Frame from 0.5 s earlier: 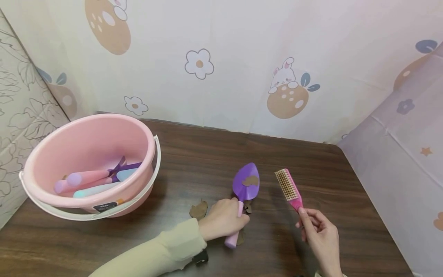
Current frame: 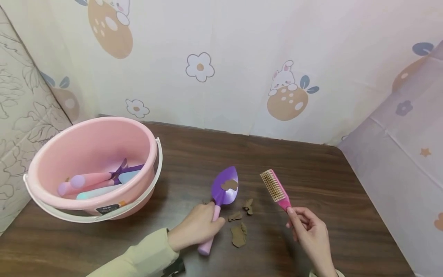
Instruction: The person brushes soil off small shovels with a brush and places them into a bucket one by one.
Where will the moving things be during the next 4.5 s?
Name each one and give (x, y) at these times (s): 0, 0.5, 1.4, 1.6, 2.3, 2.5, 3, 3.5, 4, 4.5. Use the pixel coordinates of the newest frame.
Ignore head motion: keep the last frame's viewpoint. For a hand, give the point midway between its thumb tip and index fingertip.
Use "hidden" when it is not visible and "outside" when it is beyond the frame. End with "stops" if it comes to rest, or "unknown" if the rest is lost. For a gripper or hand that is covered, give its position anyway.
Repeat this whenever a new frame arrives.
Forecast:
purple shovel with pink handle: (218, 205) (210, 214) (212, 212) (214, 213) (218, 211) (218, 209) (218, 209) (215, 210) (217, 212) (219, 215)
pink brush: (282, 201) (272, 202) (255, 209) (249, 216) (251, 209) (253, 203) (256, 197) (271, 196) (253, 208) (243, 211)
small brown soil clump: (229, 185) (223, 192) (222, 191) (227, 190) hidden hidden hidden (263, 168) stops
left hand: (225, 221) (217, 231) (220, 227) (221, 227) (225, 225) (226, 223) (225, 224) (221, 226) (225, 228) (225, 231)
right hand: (296, 212) (288, 213) (272, 219) (267, 224) (266, 220) (269, 216) (273, 208) (287, 208) (269, 220) (259, 225)

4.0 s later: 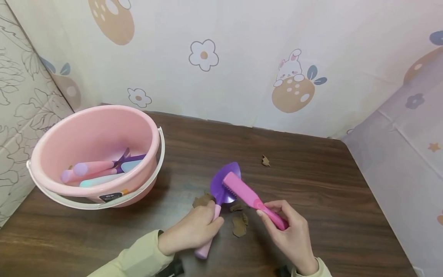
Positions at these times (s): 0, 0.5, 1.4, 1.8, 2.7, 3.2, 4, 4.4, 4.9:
purple shovel with pink handle: (219, 204) (220, 207) (221, 208) (222, 206) (223, 214) (222, 210) (224, 211) (223, 217) (209, 205)
pink brush: (255, 201) (245, 204) (267, 191) (250, 207) (260, 195) (256, 199) (251, 203) (260, 192) (268, 191)
left hand: (226, 219) (226, 223) (226, 225) (227, 222) (227, 231) (228, 227) (230, 229) (228, 235) (215, 227)
right hand: (270, 213) (260, 217) (281, 202) (263, 214) (275, 206) (269, 209) (264, 212) (272, 202) (279, 202)

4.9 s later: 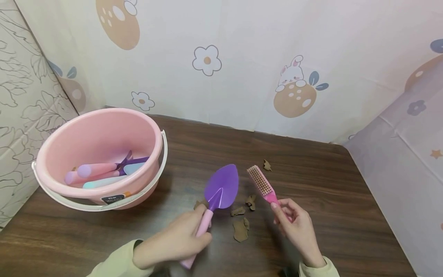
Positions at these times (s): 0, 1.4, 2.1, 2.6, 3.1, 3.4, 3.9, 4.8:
purple shovel with pink handle: (210, 209) (104, 157) (104, 164) (109, 167) (119, 168) (125, 168) (126, 171) (128, 172)
pink brush: (269, 195) (270, 201) (270, 202) (270, 203) (271, 204) (271, 204) (274, 202) (280, 203)
left hand: (216, 231) (104, 174) (102, 173) (104, 169) (113, 166) (116, 163) (116, 161) (134, 183)
right hand: (280, 207) (281, 212) (282, 214) (282, 215) (284, 217) (283, 218) (284, 217) (290, 215)

